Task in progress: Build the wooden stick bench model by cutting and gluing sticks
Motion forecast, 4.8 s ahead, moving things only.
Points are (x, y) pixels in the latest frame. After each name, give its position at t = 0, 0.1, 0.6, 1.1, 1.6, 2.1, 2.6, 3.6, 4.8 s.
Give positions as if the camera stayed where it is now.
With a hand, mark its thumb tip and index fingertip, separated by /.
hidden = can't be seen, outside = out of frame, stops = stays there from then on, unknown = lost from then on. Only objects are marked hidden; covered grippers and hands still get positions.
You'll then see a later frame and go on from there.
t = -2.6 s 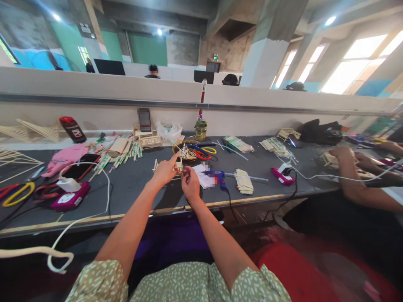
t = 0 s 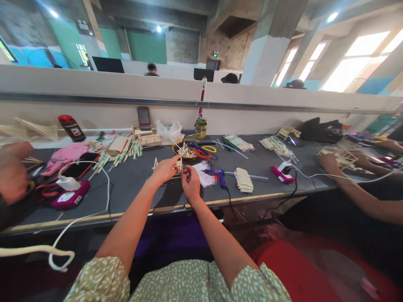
blue-handled cutting pliers: (195, 147) (195, 147) (195, 147) (195, 147) (195, 147) (195, 147) (195, 147) (195, 147) (191, 132)
left hand: (177, 169)/(181, 157) (176, 169)/(181, 156) (175, 169)/(181, 153) (173, 170)/(181, 153) (172, 164)/(178, 151) (189, 173)/(192, 170) (188, 173)/(190, 171) (188, 175)/(191, 175) (192, 181)/(196, 181)
right hand: (186, 175)/(186, 167) (185, 174)/(184, 170) (180, 172)/(178, 169) (178, 170)/(177, 171) (185, 174)/(184, 175) (190, 170)/(190, 173) (191, 169)/(191, 172) (198, 151)/(203, 139) (198, 141)/(201, 135)

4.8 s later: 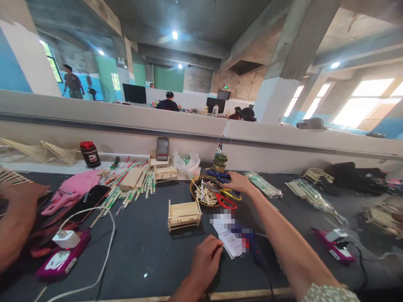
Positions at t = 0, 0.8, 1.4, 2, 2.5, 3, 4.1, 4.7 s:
blue-handled cutting pliers: (219, 176) (226, 234) (216, 238) (211, 236) (212, 232) (209, 233) stops
left hand: (221, 249)/(226, 250) (214, 240)/(218, 239) (203, 233)/(207, 229) (203, 230)/(205, 227) (206, 226)/(207, 226) (204, 228)/(204, 228) (203, 228)/(202, 229) (203, 229)/(200, 229)
right hand: (223, 184)/(226, 176) (221, 243)/(225, 225) (217, 243)/(219, 228) (217, 245)/(216, 227) (215, 241)/(216, 223) (211, 241)/(215, 224) stops

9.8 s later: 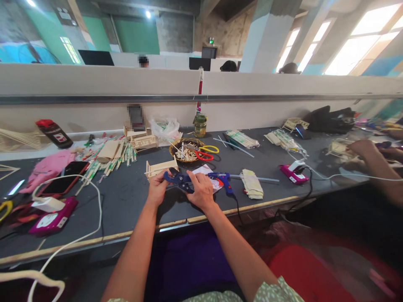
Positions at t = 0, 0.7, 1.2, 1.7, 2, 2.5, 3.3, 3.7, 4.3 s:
blue-handled cutting pliers: (179, 180) (180, 180) (180, 181) (180, 180) (180, 180) (180, 181) (179, 180) (180, 179) (207, 140)
left hand: (174, 177)/(173, 178) (174, 178)/(173, 178) (173, 177)/(173, 179) (174, 177)/(172, 178) (174, 177)/(172, 178) (173, 177)/(173, 180) (174, 177)/(173, 178) (174, 176)/(173, 179) (180, 180)/(182, 179)
right hand: (185, 188)/(188, 171) (185, 189)/(188, 171) (185, 189)/(186, 179) (185, 188)/(188, 171) (185, 188)/(188, 172) (186, 189)/(186, 178) (185, 188)/(188, 173) (187, 189)/(187, 178) (204, 149)/(213, 139)

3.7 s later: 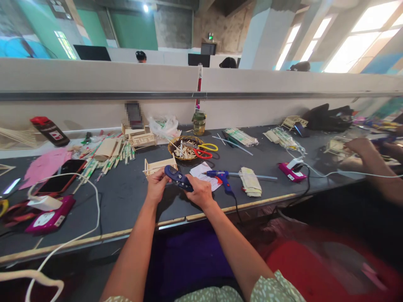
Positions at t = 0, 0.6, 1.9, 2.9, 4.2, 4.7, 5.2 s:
blue-handled cutting pliers: (179, 178) (206, 138) (191, 144) stops
left hand: (172, 175)/(172, 177) (178, 178)/(180, 177) (179, 180)/(179, 179) (179, 178)/(177, 178) (168, 173)/(168, 169) (166, 169)/(170, 152) (167, 168)/(170, 149)
right hand: (185, 188)/(185, 176) (203, 148)/(211, 137) (203, 163)/(201, 164) (223, 174)/(226, 176) (172, 173)/(170, 174) (174, 173)/(171, 173) (175, 173)/(173, 173)

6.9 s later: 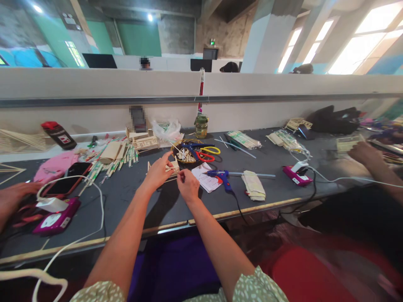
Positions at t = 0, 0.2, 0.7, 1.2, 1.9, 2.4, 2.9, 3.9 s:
left hand: (172, 170)/(173, 153) (172, 170)/(173, 153) (172, 170)/(173, 154) (172, 170)/(173, 154) (172, 170)/(174, 154) (174, 171)/(174, 154) (175, 169)/(174, 159) (188, 181)/(189, 181)
right hand: (181, 176)/(179, 176) (181, 176)/(179, 176) (181, 176)/(179, 176) (181, 176)/(179, 176) (180, 176)/(179, 176) (178, 176)/(177, 176) (183, 175)/(181, 175) (224, 176)/(227, 179)

